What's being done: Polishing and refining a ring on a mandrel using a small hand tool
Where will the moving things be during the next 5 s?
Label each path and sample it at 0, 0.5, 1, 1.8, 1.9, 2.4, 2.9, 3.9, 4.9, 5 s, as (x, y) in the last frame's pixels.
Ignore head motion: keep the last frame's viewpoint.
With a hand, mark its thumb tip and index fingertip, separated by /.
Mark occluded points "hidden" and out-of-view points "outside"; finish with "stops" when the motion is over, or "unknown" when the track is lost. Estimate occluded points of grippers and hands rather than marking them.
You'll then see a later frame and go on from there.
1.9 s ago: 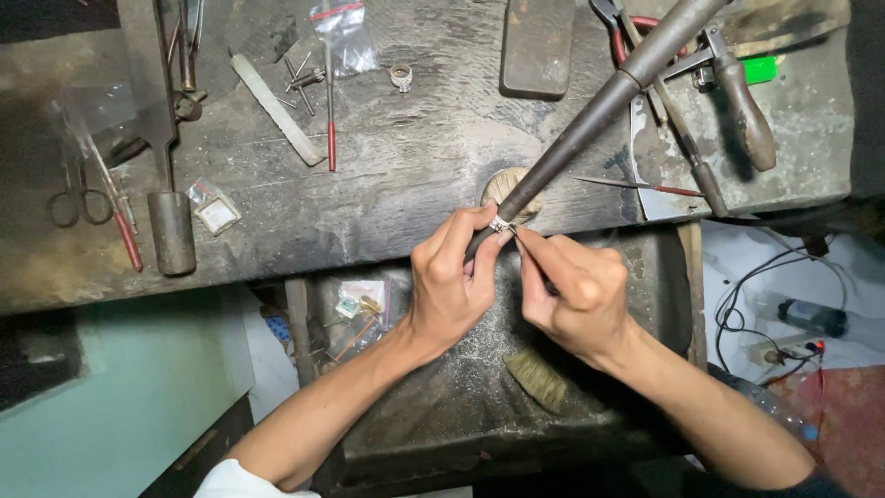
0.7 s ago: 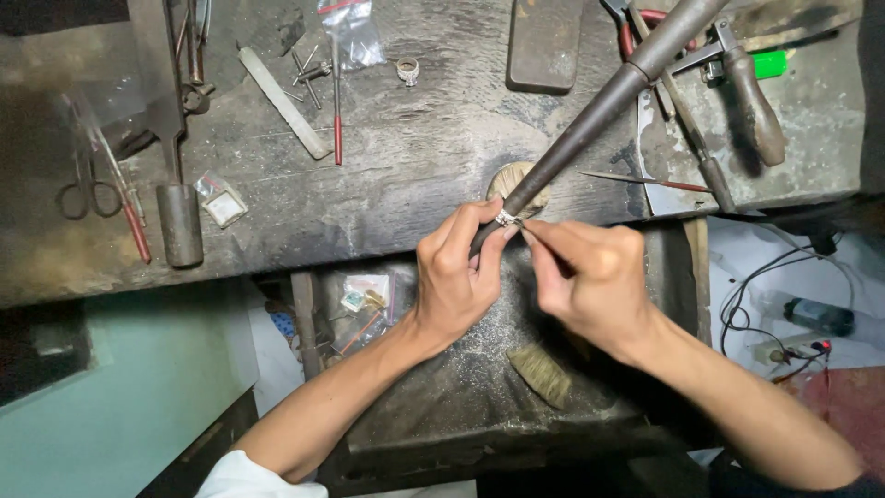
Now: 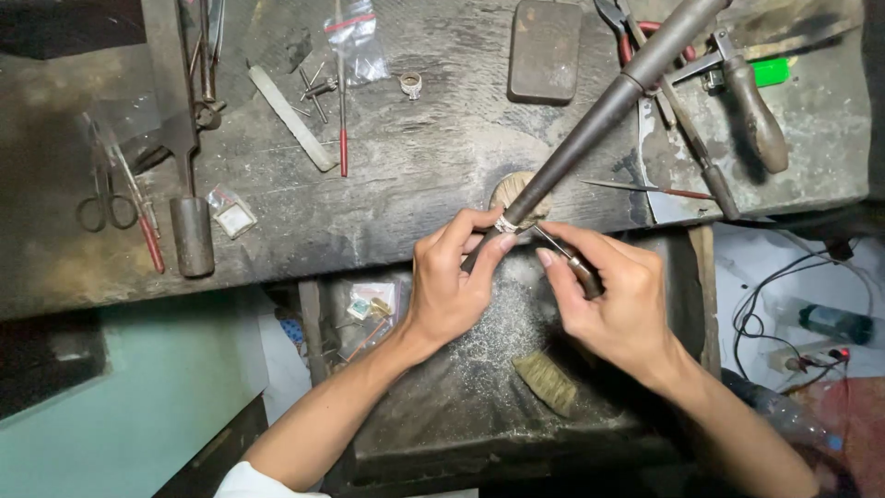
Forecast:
small graver with round wooden handle: (573, 263) (564, 267) (560, 266) (558, 267) (560, 266) (555, 274) (552, 268) (547, 272) (562, 261) (547, 270)
right hand: (549, 254)/(540, 233) (536, 260)/(526, 233) (536, 248)/(521, 242) (535, 245)/(518, 237) (534, 245)/(518, 236) (532, 246)/(516, 235) (532, 248)/(521, 240) (533, 244)/(520, 246) stops

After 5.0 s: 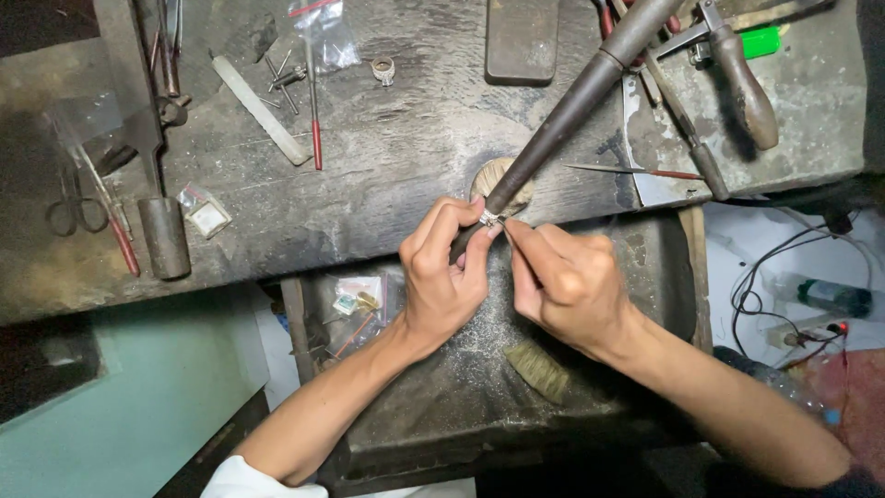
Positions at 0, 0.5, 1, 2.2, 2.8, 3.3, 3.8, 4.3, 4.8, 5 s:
small graver with round wooden handle: (530, 260) (543, 251) (538, 256) (569, 246) (567, 249) (562, 253) (555, 256) (546, 260) stops
left hand: (491, 219)/(482, 223) (491, 221)/(481, 224) (492, 223)/(482, 224) (481, 227)/(481, 210) stops
right hand: (521, 236)/(503, 239) (518, 238)/(504, 238) (518, 232)/(505, 236) (546, 233)/(539, 220) (544, 240)/(537, 226) (537, 242)/(528, 228) (525, 252)/(521, 231) (519, 239)/(499, 227) stops

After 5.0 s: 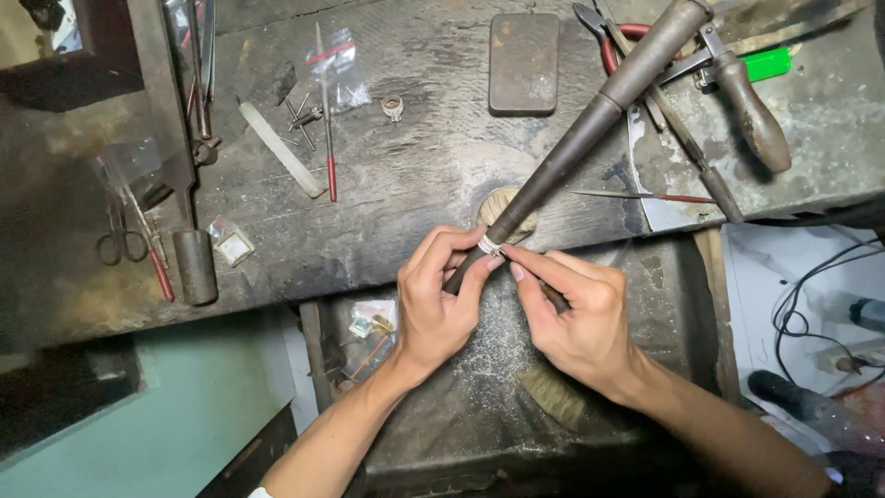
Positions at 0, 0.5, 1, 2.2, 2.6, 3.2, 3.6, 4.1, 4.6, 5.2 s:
small graver with round wooden handle: (546, 288) (545, 289) (541, 282) (543, 284) (540, 290) (542, 286) (508, 261) (540, 274) (576, 271) (580, 270)
right hand: (519, 264)/(498, 251) (518, 263)/(496, 250) (518, 259)/(500, 258) (516, 261)/(501, 266) (520, 261)/(503, 265) (515, 262)/(504, 266) (518, 266)/(506, 268) (519, 262)/(516, 270) (542, 258)/(532, 258) (551, 257)/(545, 255)

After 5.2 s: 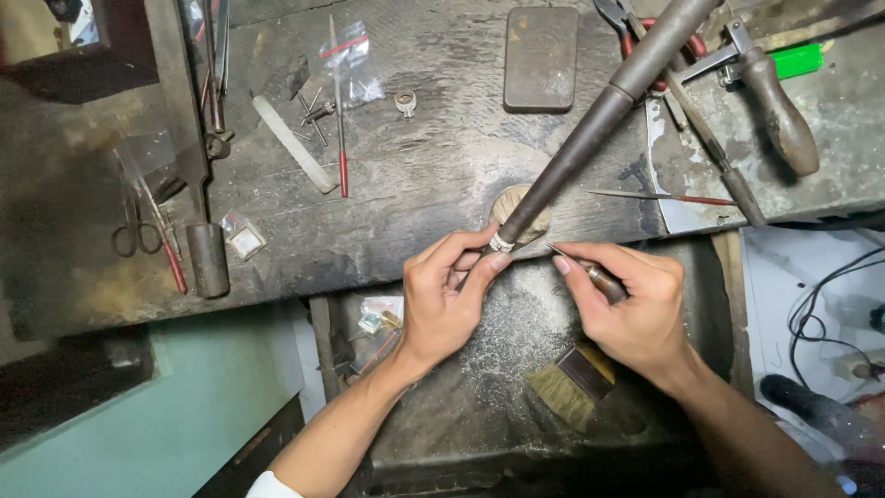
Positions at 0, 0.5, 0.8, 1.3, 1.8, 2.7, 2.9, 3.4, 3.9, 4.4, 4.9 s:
small graver with round wooden handle: (595, 274) (587, 280) (584, 275) (566, 286) (565, 280) (569, 276) (568, 275) (557, 277) (551, 285) (559, 274) (518, 256)
right hand: (565, 260)/(559, 258) (560, 269)/(555, 258) (548, 272)/(546, 243) (534, 268)/(517, 259) (531, 260)/(515, 259) (534, 256)/(511, 251) (534, 256)/(513, 250) (529, 260)/(514, 260) (533, 262)/(518, 262) (538, 266)/(521, 264) (537, 269)/(523, 265)

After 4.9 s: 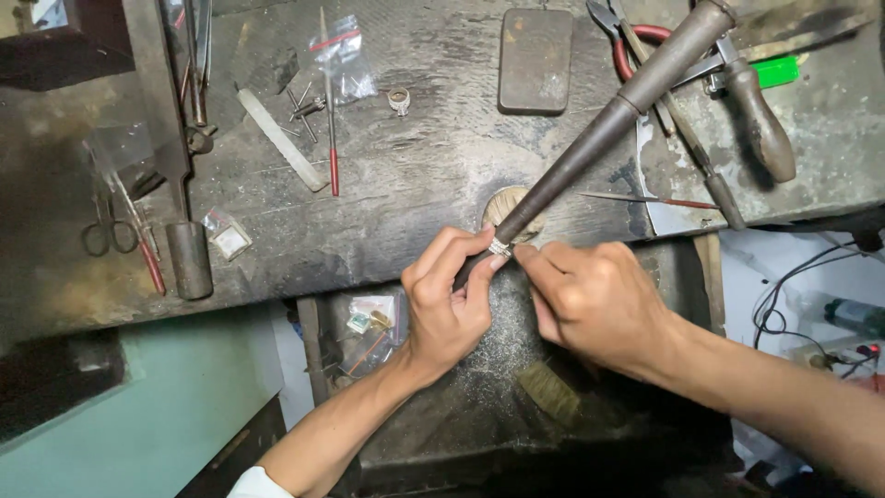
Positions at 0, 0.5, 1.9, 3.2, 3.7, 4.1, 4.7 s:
tapered steel ring mandrel: (589, 147) (588, 148) (586, 136) (578, 143) (569, 151) (619, 276) (598, 427)
silver ring: (499, 248) (499, 246) (497, 243) (493, 242) (493, 244) (509, 317) (526, 412)
small graver with round wooden handle: (516, 253) (516, 250) (587, 279) (488, 152) (450, 122) (464, 95) (464, 95)
left hand: (496, 250)/(494, 237) (496, 250)/(494, 238) (491, 254)/(493, 233) (485, 255)/(493, 233) (484, 258)/(493, 241) (503, 324)/(516, 307) (522, 417)/(520, 399)
right hand: (534, 266)/(520, 263) (532, 263)/(519, 259) (558, 270)/(550, 259) (544, 152)/(499, 141) (459, 128)/(481, 122) (604, 310)/(566, 272) (588, 433)/(567, 405)

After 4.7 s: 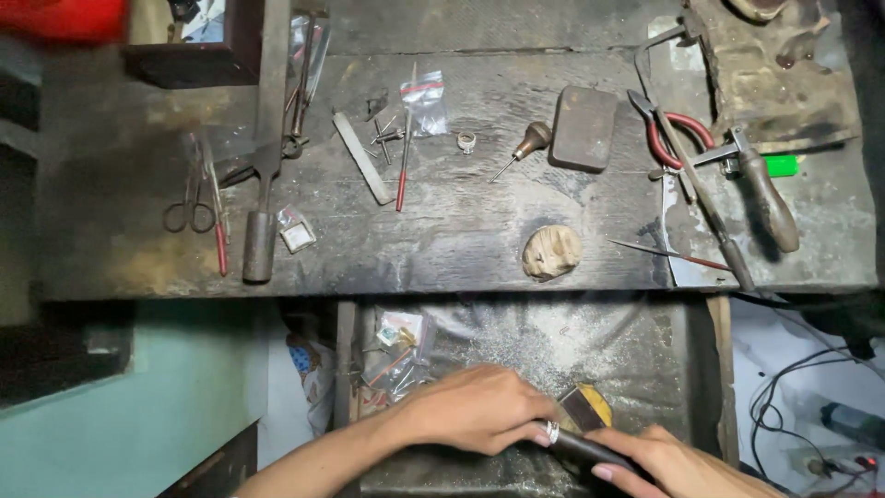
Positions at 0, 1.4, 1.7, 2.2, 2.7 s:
tapered steel ring mandrel: (615, 462) (553, 418) (554, 402) (549, 388) (554, 378)
silver ring: (550, 433) (542, 383) (538, 364) (527, 349) (523, 338)
left hand: (547, 436)/(544, 420) (547, 384)/(543, 359) (543, 366)/(541, 344) (530, 347)/(528, 329) (521, 332)/(518, 304)
right hand: (602, 473)/(580, 445) (564, 430)/(527, 400) (556, 414)/(537, 384) (545, 401)/(542, 358) (562, 391)/(558, 358)

